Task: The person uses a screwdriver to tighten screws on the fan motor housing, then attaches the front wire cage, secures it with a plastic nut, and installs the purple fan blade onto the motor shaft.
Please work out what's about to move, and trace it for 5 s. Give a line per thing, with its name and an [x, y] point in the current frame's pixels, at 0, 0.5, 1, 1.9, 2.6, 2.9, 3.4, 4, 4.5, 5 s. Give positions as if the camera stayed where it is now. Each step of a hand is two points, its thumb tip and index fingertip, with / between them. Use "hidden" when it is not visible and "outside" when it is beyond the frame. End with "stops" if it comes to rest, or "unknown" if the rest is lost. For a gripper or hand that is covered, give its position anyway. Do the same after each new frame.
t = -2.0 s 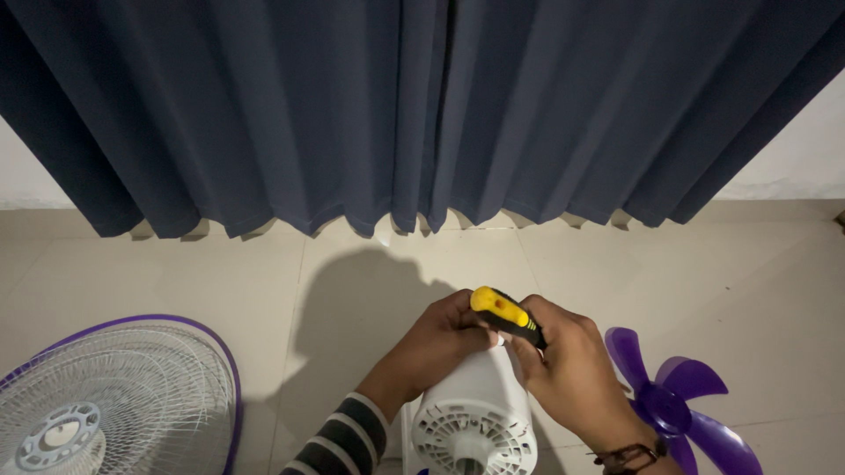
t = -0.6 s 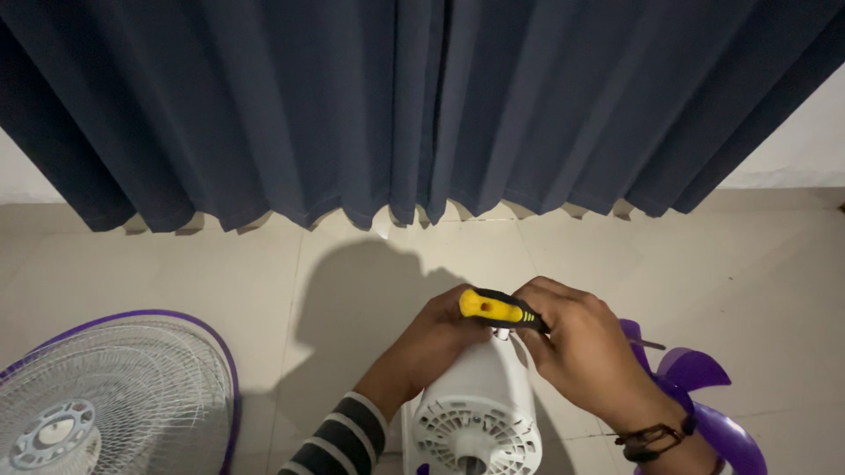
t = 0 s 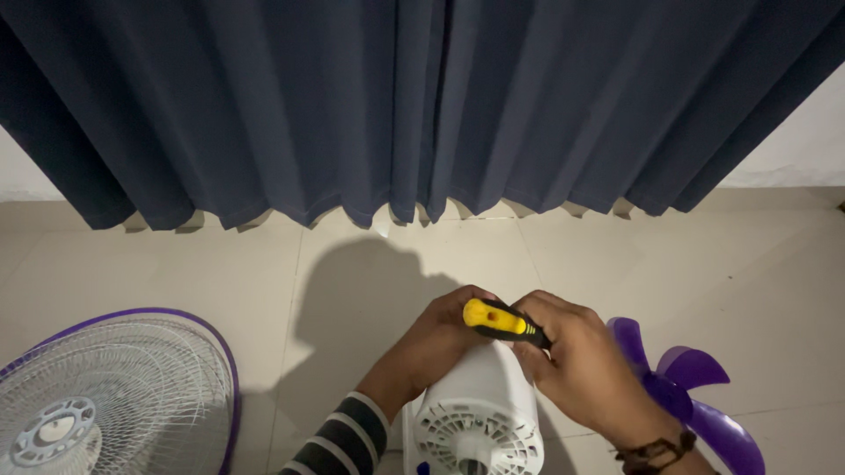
yellow and black screwdriver: [544, 339] [550, 326] [550, 322] [604, 200] [546, 206] [534, 215] [536, 214] [531, 215] [532, 215] [538, 216]
left hand: [490, 332]/[501, 316] [495, 337]/[506, 315] [507, 333]/[502, 321] [509, 332]/[513, 335] [507, 329]/[518, 332] [509, 331]/[517, 337] [514, 331]/[519, 338] [519, 327]/[520, 338] [523, 336]/[515, 338] [521, 334]/[515, 338]
right hand: [516, 349]/[512, 333] [504, 336]/[519, 325] [500, 326]/[518, 344] [613, 133]/[591, 197] [521, 203]/[527, 215] [521, 231]/[516, 240] [529, 243]/[513, 249] [508, 245]/[525, 256] [517, 258]/[511, 262] [507, 255]/[530, 271]

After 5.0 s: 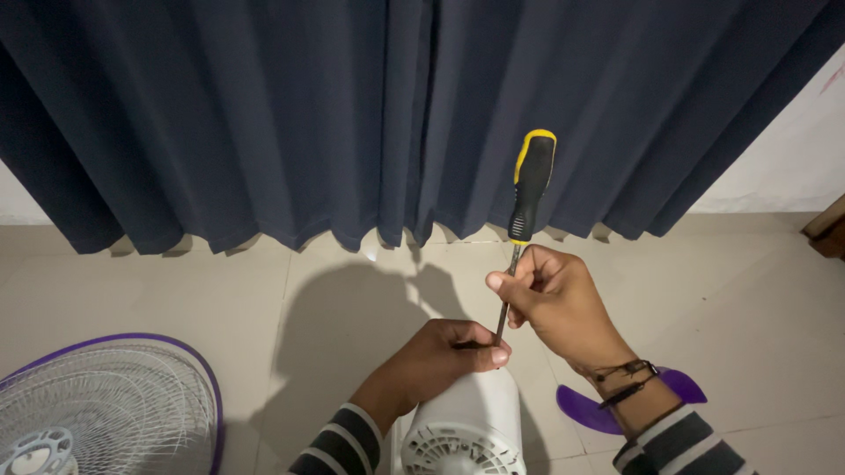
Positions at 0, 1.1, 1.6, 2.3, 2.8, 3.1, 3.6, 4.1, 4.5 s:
yellow and black screwdriver: [520, 241] [519, 242] [507, 239] [514, 248] [515, 247] [513, 247] [535, 208] [488, 298] [464, 305]
left hand: [507, 356]/[501, 360] [501, 353]/[499, 357] [501, 354]/[499, 360] [495, 362]/[499, 361] [494, 360]/[499, 358] [492, 360]/[497, 361] [486, 360]/[495, 360] [455, 342]/[452, 308] [455, 336]/[455, 310]
right hand: [492, 278]/[514, 294] [493, 285]/[513, 301] [495, 287]/[493, 294] [490, 293]/[503, 309] [488, 289]/[503, 307] [487, 288]/[504, 308] [511, 250]/[507, 270] [477, 347]/[478, 346] [471, 332]/[481, 341]

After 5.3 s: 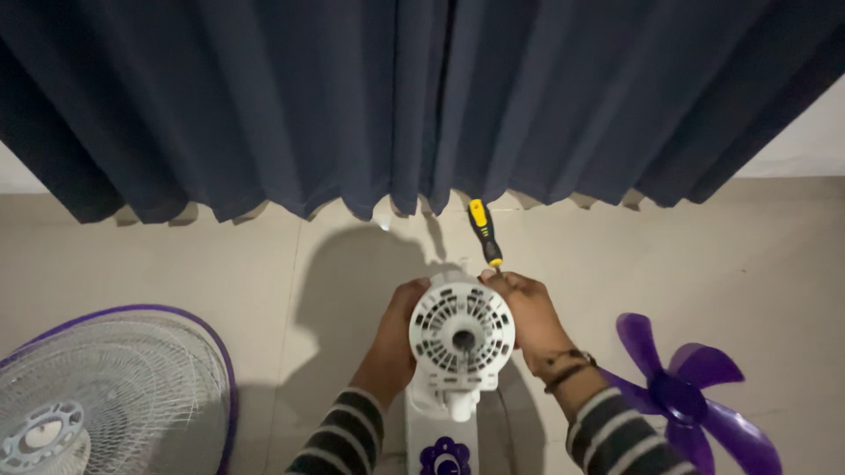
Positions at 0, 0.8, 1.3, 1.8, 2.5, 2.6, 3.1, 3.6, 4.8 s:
yellow and black screwdriver: [496, 265] [494, 269] [498, 270] [499, 271] [518, 353] [515, 358] [520, 367] stops
white fan body with motor housing: [461, 346] [457, 310] stops
white wire cage with open hub: [44, 431] [44, 431] [44, 431] [44, 431] [44, 431] [44, 431] [44, 431] [44, 431] [25, 410]
left hand: [422, 282]/[447, 293] [414, 273]/[437, 273] [432, 266]/[444, 272] [434, 264]/[442, 268] [424, 267]/[436, 271] [421, 266]/[433, 272] [387, 259]/[396, 257] [90, 198]/[136, 199] outside
right hand: [488, 274]/[478, 292] [488, 273]/[479, 291] [488, 282]/[479, 288] [490, 289]/[482, 298] [523, 367]/[526, 365] [520, 372]/[525, 373] [543, 293]/[553, 298] [308, 168]/[323, 145] [168, 400]/[222, 347]

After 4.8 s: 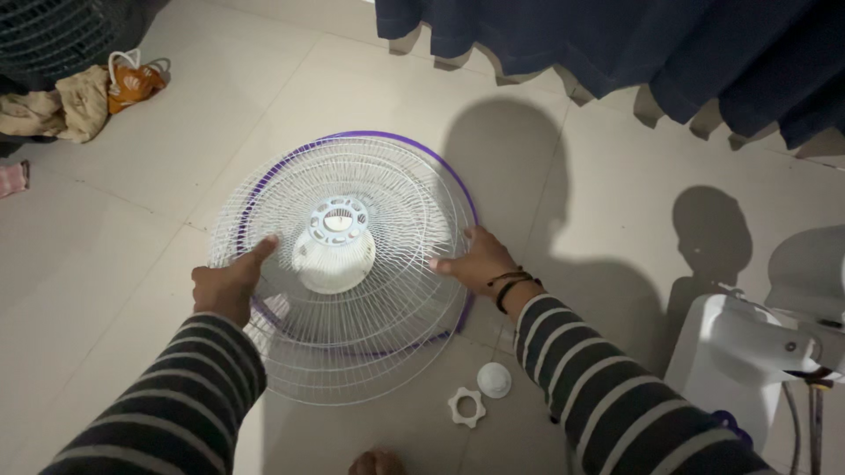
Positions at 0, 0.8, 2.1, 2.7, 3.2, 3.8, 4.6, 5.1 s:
white wire cage with open hub: [338, 222] [434, 64] outside outside outside [838, 306] outside outside
left hand: [275, 244]/[208, 278] [260, 87]/[252, 97] [714, 101]/[689, 138] [745, 157]/[719, 191] [753, 154]/[712, 190] [709, 191]/[688, 212] [728, 174]/[673, 182] [627, 107]/[612, 117]
right hand: [427, 263]/[469, 230] [568, 121]/[600, 93] outside outside outside outside outside outside

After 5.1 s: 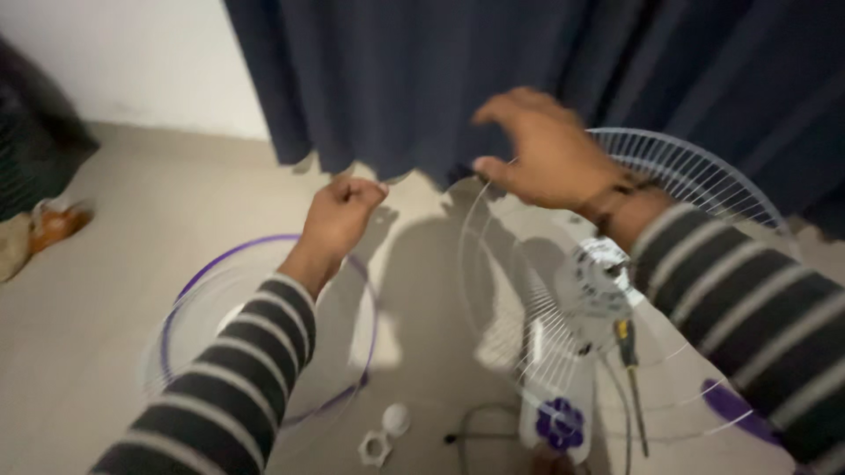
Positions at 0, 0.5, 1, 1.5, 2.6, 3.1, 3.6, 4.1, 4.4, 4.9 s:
white wire cage with open hub: [607, 269] [607, 269] [607, 269] [607, 269] [607, 269] [607, 269] [607, 269] [618, 281] stops
white star-shaped plastic nut: [375, 450] [375, 450] [381, 474] [389, 416] [584, 130] [775, 91] [671, 228] [653, 275] [651, 278] [647, 273]
left hand: [381, 187]/[385, 193] [374, 373]/[374, 335] outside/[373, 455] [389, 437]/[383, 404] [563, 115]/[558, 111] [731, 85]/[716, 81] [620, 212]/[603, 201] [483, 254]/[477, 258] [481, 249]/[485, 260] [481, 255]/[486, 264]
right hand: [481, 168]/[483, 118] [377, 360]/[366, 339] [391, 461]/[383, 451] [408, 412]/[411, 410] [623, 121]/[614, 102] [778, 114]/[789, 48] [660, 267]/[658, 210] [652, 303]/[634, 252] [649, 306]/[630, 254] [635, 301]/[637, 264]

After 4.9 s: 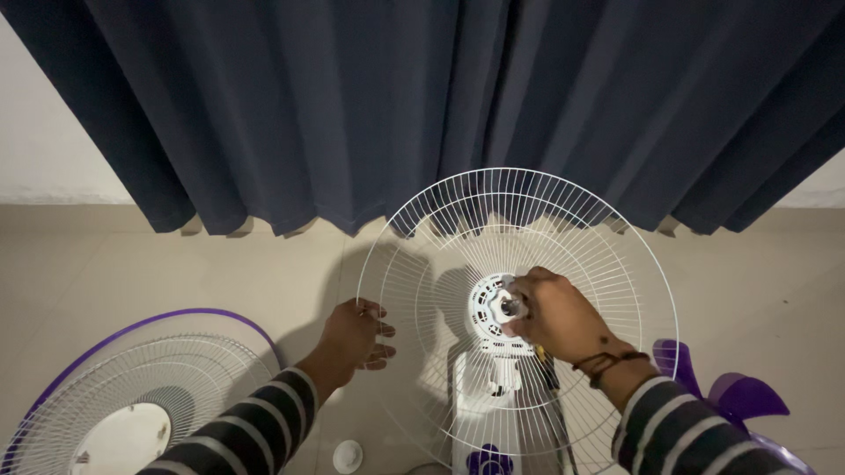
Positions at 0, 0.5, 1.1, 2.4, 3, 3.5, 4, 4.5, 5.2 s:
left hand: [375, 311]/[383, 317] [372, 312]/[380, 316] [375, 310]/[381, 317] [372, 312]/[380, 317] [373, 315]/[383, 317] [374, 311]/[384, 316] [376, 314]/[383, 318] [382, 289]/[373, 292] [371, 307]/[381, 288]
right hand: [507, 333]/[506, 298] [520, 333]/[515, 297] [545, 318]/[530, 305] [549, 309]/[540, 317] [527, 336]/[501, 293] [495, 327]/[522, 300] [506, 315]/[528, 322] [574, 309]/[565, 294] [501, 334]/[511, 301]

